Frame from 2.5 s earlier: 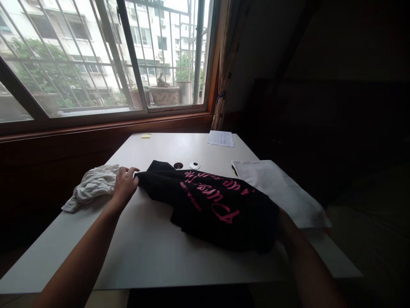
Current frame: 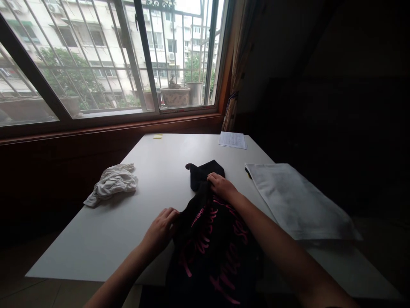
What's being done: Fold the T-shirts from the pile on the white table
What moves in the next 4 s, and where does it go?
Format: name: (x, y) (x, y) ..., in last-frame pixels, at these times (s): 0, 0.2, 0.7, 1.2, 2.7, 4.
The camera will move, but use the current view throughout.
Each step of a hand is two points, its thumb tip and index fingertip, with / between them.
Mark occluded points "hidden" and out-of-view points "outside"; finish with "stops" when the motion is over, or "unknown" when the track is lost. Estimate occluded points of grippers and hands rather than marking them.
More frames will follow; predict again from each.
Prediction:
black T-shirt with pink lettering: (211, 240) (203, 235) (191, 241) (191, 244) (199, 240) (201, 242)
left hand: (178, 222)/(180, 222) (157, 200)/(158, 199) (174, 230)/(181, 220) (165, 233)/(174, 230) (190, 259)/(199, 261) (176, 232)/(183, 234)
right hand: (211, 184)/(207, 182) (220, 182)/(217, 179) (231, 194)/(224, 190) (243, 214)/(236, 211) (249, 210)/(249, 207) (231, 225)/(227, 229)

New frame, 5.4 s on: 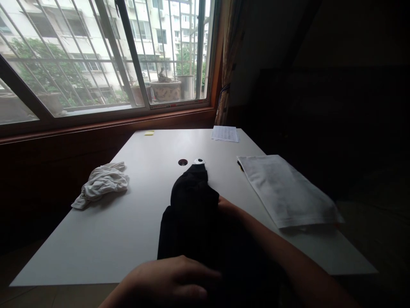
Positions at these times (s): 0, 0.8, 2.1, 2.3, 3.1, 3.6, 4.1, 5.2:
black T-shirt with pink lettering: (199, 235) (219, 216) (200, 215) (197, 210) (195, 208) (196, 208) (196, 223) (196, 224)
left hand: (206, 306)/(227, 281) (190, 188)/(200, 173) (168, 179)/(170, 181) (160, 166)/(162, 167) (156, 152)/(155, 150) (157, 152)/(157, 154) (149, 185)/(156, 185) (164, 207)/(168, 206)
right hand: (205, 205)/(197, 197) (259, 165)/(256, 164) (220, 183)/(219, 178) (235, 168)/(234, 170) (225, 162)/(222, 157) (241, 163)/(240, 164) (236, 192)/(225, 195) (235, 214)/(228, 206)

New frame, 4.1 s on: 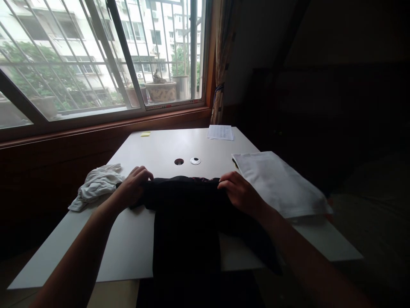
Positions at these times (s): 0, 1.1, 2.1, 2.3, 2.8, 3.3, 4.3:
left hand: (144, 184)/(151, 184) (160, 205)/(164, 203) (158, 181)/(156, 178) (154, 174)/(150, 180) (156, 176)/(158, 180) (161, 214)/(157, 216) (190, 178)/(193, 179)
right hand: (229, 188)/(218, 190) (228, 208)/(220, 201) (233, 173)/(229, 168) (233, 175)/(229, 173) (217, 196)/(211, 191) (205, 202)/(204, 198) (202, 236)/(187, 218)

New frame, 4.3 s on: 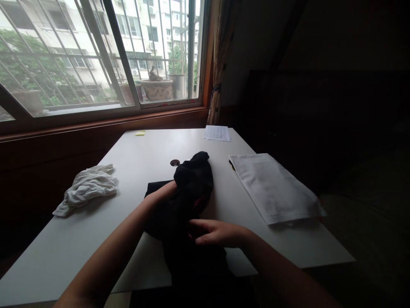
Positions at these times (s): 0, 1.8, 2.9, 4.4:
black T-shirt with pink lettering: (187, 218) (181, 224) (172, 194) (175, 190)
left hand: (186, 181)/(190, 182) (139, 222)/(139, 209) (85, 143)/(86, 140) (103, 174)/(104, 170)
right hand: (198, 245)/(183, 224) (224, 201)/(224, 192) (256, 132)/(254, 127) (228, 176)/(228, 177)

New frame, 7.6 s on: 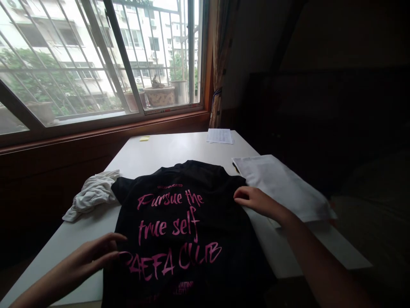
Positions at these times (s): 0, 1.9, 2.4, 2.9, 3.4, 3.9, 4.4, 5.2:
black T-shirt with pink lettering: (179, 231) (183, 231) (184, 247) (186, 252) (187, 251) (186, 239) (183, 229) (184, 223)
left hand: (114, 256)/(120, 240) (85, 191)/(79, 191) (78, 222)/(83, 217) (159, 217)/(170, 207) (160, 213)/(156, 213) (155, 187)/(154, 190) (163, 180)/(164, 168) (154, 171)/(157, 170)
right hand: (237, 201)/(234, 201) (257, 168)/(258, 172) (257, 182)/(257, 178) (205, 211)/(198, 200) (202, 204)/(202, 200) (205, 181)/(205, 174) (205, 161)/(200, 155) (227, 173)/(225, 172)

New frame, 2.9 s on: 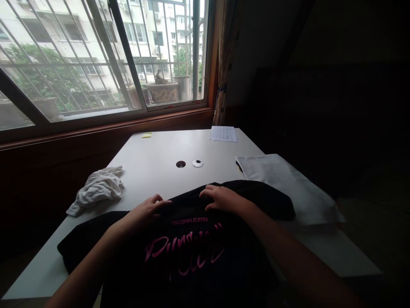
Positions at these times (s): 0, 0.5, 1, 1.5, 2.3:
black T-shirt with pink lettering: (187, 250) (188, 249) (187, 238) (184, 227) (186, 221)
left hand: (160, 215)/(172, 205) (161, 210)/(157, 210) (157, 184)/(156, 187) (165, 177)/(166, 165) (156, 169)/(159, 167)
right hand: (207, 210)/(200, 198) (204, 202)/(204, 199) (207, 179)/(208, 173) (208, 159)/(203, 153) (230, 172)/(228, 170)

